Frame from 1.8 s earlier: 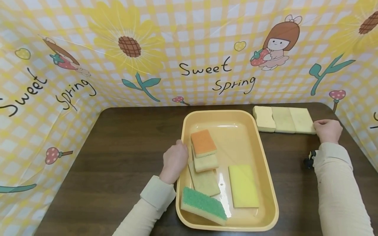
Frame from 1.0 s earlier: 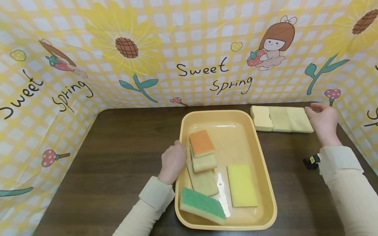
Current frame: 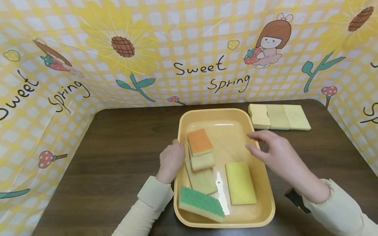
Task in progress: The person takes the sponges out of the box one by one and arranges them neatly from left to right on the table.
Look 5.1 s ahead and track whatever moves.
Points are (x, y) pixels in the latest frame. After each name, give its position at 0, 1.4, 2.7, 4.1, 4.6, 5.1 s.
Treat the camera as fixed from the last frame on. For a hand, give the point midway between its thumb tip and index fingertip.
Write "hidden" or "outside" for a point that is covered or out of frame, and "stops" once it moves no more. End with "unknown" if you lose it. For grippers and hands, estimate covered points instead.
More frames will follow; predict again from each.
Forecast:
green and yellow sponge: (201, 204) (202, 203) (203, 195) (216, 177) (233, 157) (258, 139)
right hand: (239, 140) (203, 204) (204, 199) (221, 186) (239, 166) (263, 149)

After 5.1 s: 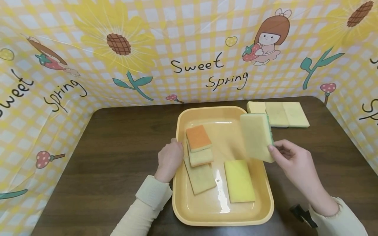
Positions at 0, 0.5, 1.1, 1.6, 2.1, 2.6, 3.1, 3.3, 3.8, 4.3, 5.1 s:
green and yellow sponge: (257, 137) (273, 130) (263, 138) stops
right hand: (262, 147) (275, 139) (263, 144) (261, 143) (262, 142) (266, 142) (269, 142) (269, 142) (269, 139) (261, 131) (233, 125)

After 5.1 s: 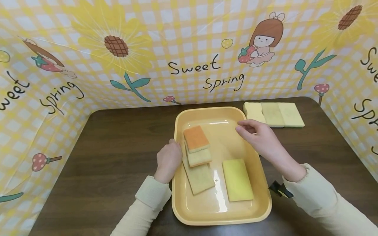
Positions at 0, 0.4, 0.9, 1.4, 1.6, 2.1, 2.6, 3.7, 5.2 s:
orange-topped sponge: (196, 138) (196, 138) (196, 138) (196, 138) (196, 139) (195, 139) (196, 140) (196, 137) (242, 118)
right hand: (230, 125) (215, 127) (203, 128) (199, 134) (198, 138) (198, 142) (199, 138) (200, 141) (246, 122)

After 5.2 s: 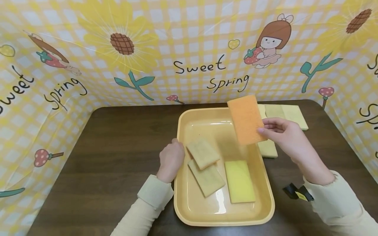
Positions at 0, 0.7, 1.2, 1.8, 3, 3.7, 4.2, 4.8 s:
orange-topped sponge: (247, 120) (279, 124) (295, 132) (289, 141) (285, 143) stops
right hand: (251, 125) (281, 131) (297, 138) (293, 147) (287, 148) (286, 149) (286, 148) (288, 146)

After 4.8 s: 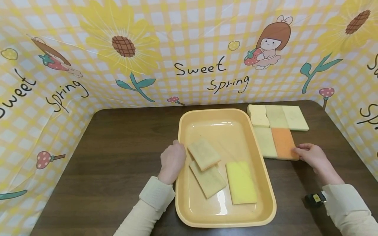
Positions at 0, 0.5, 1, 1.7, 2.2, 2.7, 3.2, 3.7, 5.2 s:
right hand: (289, 146) (282, 134) (264, 130) (232, 130) (212, 131) (206, 140) (204, 144) (204, 147) (204, 149)

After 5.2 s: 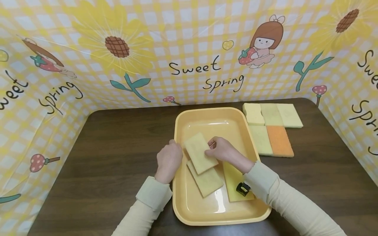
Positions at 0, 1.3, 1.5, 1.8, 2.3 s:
pale yellow sponge with orange underside: (201, 153) (222, 130) (226, 130) (233, 127) (245, 126)
right hand: (201, 149) (223, 128) (227, 126) (234, 124) (248, 122)

